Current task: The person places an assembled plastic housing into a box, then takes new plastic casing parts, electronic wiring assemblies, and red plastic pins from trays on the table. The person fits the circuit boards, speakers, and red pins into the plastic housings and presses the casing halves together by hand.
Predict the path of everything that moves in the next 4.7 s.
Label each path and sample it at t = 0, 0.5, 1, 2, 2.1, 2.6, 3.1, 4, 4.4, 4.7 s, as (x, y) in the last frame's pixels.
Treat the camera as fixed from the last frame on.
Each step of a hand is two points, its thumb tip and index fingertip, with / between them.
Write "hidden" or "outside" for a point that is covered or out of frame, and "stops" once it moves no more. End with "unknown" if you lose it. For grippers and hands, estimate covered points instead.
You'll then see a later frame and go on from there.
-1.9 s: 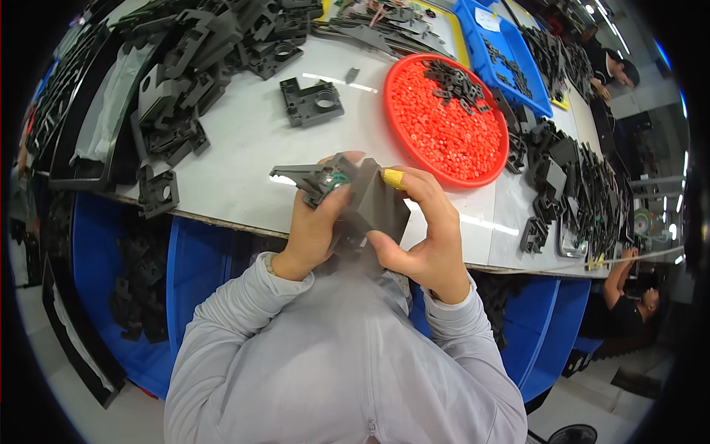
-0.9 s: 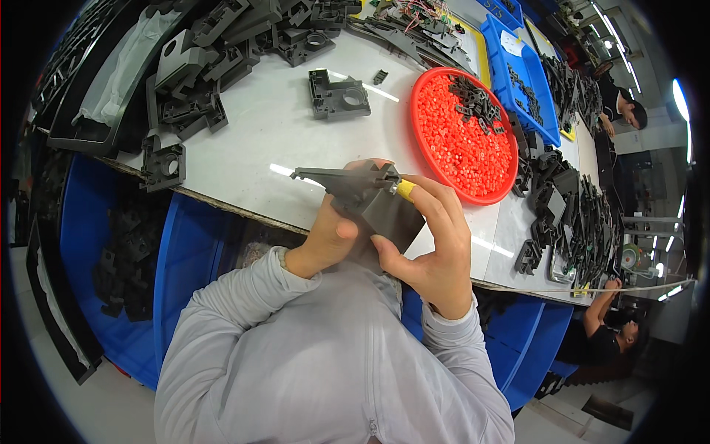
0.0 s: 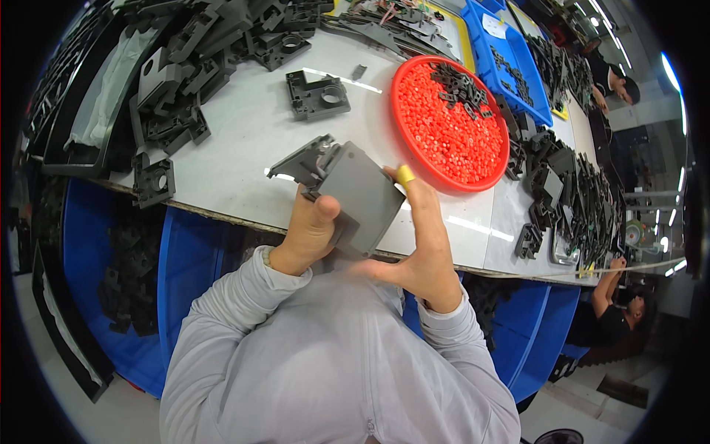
assembled dark plastic housing: (353, 195) (344, 196) (341, 186) (342, 168) (336, 160) (292, 144) (103, 48) (152, 24) (156, 16) (156, 16)
left hand: (320, 206)/(352, 153) (301, 189)/(356, 160) (296, 157)/(349, 153) (310, 141)/(342, 132) (300, 132)/(340, 129) (253, 123)/(296, 113) (108, 47)/(105, 42) (155, 40)/(150, 25) (155, 47)/(165, 17) (297, 142)/(297, 86)
right hand: (350, 272)/(403, 165) (343, 264)/(393, 172) (334, 256)/(385, 164) (349, 205)/(372, 152) (326, 219)/(379, 142) (307, 222)/(365, 122) (378, 237)/(386, 201) (381, 230)/(381, 208) (413, 62)/(415, 48) outside

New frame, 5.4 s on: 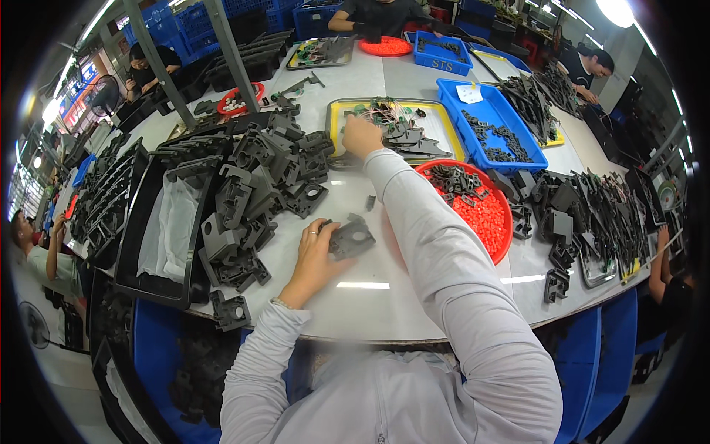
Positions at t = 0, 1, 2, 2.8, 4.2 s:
dark casing half with round hole: (349, 238) (320, 267) (309, 288) (311, 283) (353, 240)
long dark plate with wired circuit board and speaker: hidden (388, 47) (403, 64) (467, 38) (460, 197)
left hand: (349, 262)/(335, 225) (286, 263)/(310, 240) (263, 272)/(311, 261) (279, 276)/(316, 253) (293, 223)/(374, 202)
right hand: (347, 131)/(352, 126) (391, 57)/(391, 54) (418, 52)/(411, 48) (489, 44)/(480, 31) (495, 201)/(480, 182)

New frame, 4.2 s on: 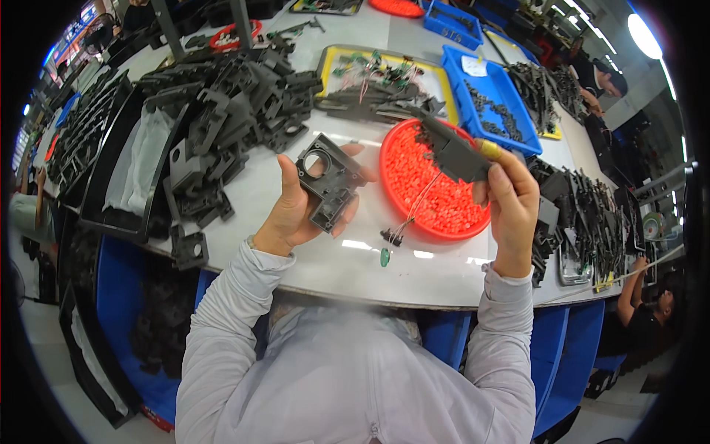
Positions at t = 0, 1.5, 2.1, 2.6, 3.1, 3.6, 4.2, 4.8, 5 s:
dark casing half with round hole: (328, 180) (367, 244) (341, 231) (338, 227) (338, 213) (335, 216) stops
long dark plate with wired circuit board and speaker: (455, 153) (368, 244) (336, 231) (322, 224) (323, 198) (330, 200) (328, 197) (327, 202) (329, 205)
small dark two-hole pin holder: hidden hidden hidden (454, 163) (412, 251) stops
small dark two-hole pin holder: hidden hidden hidden hidden hidden (434, 155) (439, 255) stops
small dark two-hole pin holder: hidden hidden hidden hidden hidden hidden hidden (461, 233) (456, 254)
left hand: (265, 150)/(358, 144) (396, 287)/(388, 230) (375, 257)/(365, 207) (355, 243)/(355, 200) (351, 212)/(353, 186) (356, 215)/(355, 192) (352, 215)/(355, 197) (353, 218)/(355, 197) (355, 221)/(357, 200)
right hand: (493, 165)/(479, 142) (396, 263)/(392, 240) (456, 194)/(452, 175) (459, 174)/(459, 167) (424, 256)/(419, 244) (436, 160)/(434, 155) (454, 222)/(451, 214) (466, 238)/(464, 229) (463, 264)/(462, 255)

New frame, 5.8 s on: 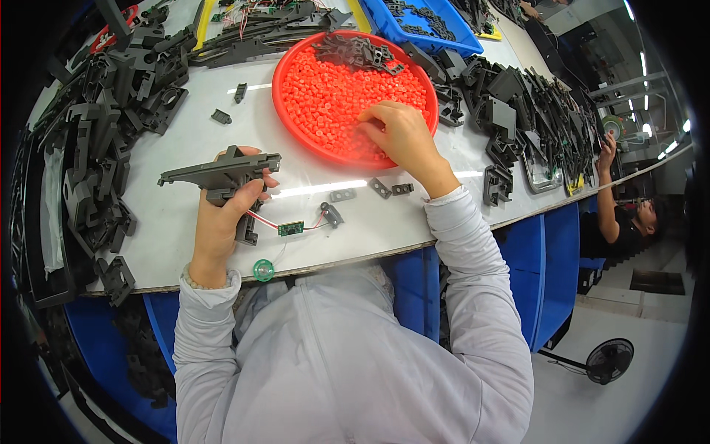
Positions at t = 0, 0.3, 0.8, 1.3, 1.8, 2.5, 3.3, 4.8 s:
right hand: (366, 126)/(366, 122) (375, 128)/(373, 122) (415, 179)/(415, 171) (414, 194)/(409, 184) (390, 137)/(387, 130) (374, 136)/(372, 132) (406, 185)/(404, 178) (380, 132)/(376, 127)

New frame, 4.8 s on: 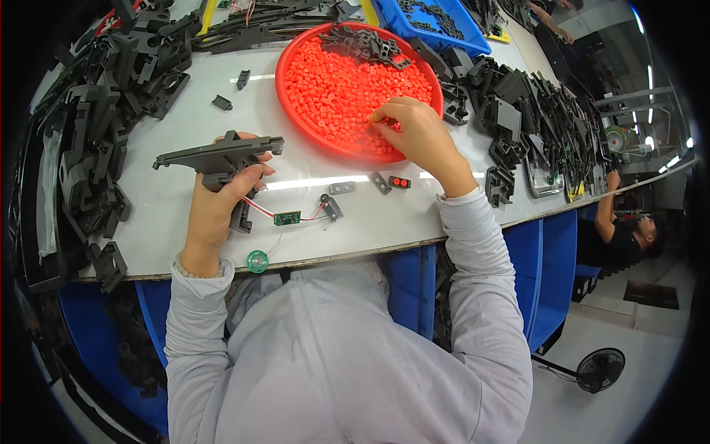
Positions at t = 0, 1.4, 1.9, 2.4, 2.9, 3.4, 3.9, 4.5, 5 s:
right hand: (381, 125)/(377, 120) (365, 123)/(367, 116) (396, 186)/(394, 177) (397, 184)/(392, 176) (386, 183)/(387, 175) (389, 193)/(387, 183) (399, 171)/(399, 162) (366, 121)/(376, 120) (384, 187)/(379, 180)

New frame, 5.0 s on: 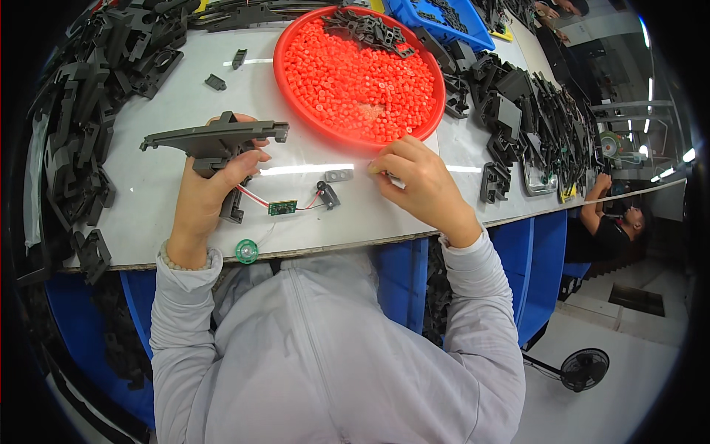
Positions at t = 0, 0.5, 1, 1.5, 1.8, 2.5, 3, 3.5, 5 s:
dark casing half with round hole: (223, 159) (223, 159) (224, 157) (223, 159) (224, 160) (224, 159) (221, 157) (207, 169) (229, 187)
long dark plate with wired circuit board and speaker: (216, 138) (216, 137) (216, 136) (216, 137) (217, 139) (217, 136) (210, 134) (181, 198) (217, 198)
small dark two-hole pin holder: (338, 174) (338, 174) (338, 174) (338, 174) (338, 174) (338, 174) (334, 171) (326, 184) (272, 198)
red plastic pin: (371, 171) (359, 173) (347, 175) (347, 175) hidden hidden hidden hidden hidden
red plastic pin: hidden hidden hidden (363, 106) (340, 173) (334, 172) (331, 171) (324, 183) (266, 198)
left hand: (247, 153)/(250, 120) (248, 152)/(248, 120) (250, 153)/(249, 121) (253, 154)/(251, 125) (255, 157)/(252, 126) (255, 155)/(253, 126) (247, 151)/(246, 119) (241, 233)/(241, 110) (214, 257)/(255, 137)
right hand: (384, 178)/(379, 170) (357, 180)/(350, 171) (373, 118)/(373, 111) (367, 116)/(371, 110) (351, 180)/(353, 171) (357, 185)/(345, 171) (353, 182)/(340, 168) (346, 193)/(341, 184) (301, 217)/(293, 204)

